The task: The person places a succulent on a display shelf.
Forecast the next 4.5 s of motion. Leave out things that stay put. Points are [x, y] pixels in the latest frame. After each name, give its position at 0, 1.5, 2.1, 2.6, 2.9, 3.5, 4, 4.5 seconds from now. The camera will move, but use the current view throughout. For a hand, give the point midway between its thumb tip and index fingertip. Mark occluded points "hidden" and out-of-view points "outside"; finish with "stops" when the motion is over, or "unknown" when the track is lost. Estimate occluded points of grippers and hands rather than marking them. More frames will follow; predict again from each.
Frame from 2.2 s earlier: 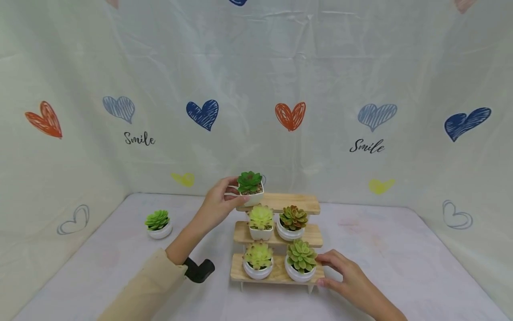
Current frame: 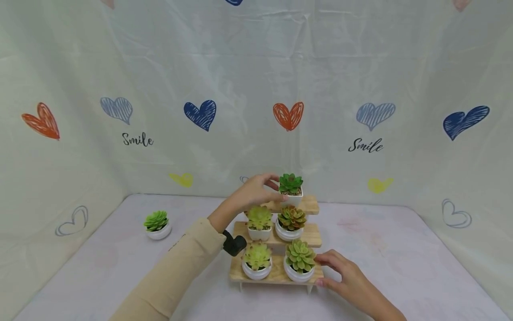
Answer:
bright green succulent in round white pot: [157, 225] [157, 225] [157, 225] [157, 225] [157, 225] [159, 225] [160, 225] [177, 204]
left hand: [283, 188] [219, 190] [154, 202] [140, 214] [142, 224] [151, 228] [153, 229] [172, 208]

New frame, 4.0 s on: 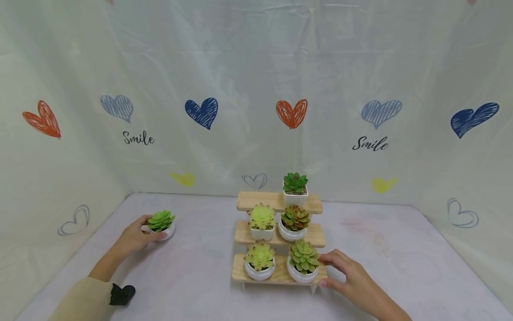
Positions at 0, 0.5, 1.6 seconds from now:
bright green succulent in round white pot: [162, 225] [178, 204] [248, 186]
left hand: [155, 229] [174, 208] [245, 189]

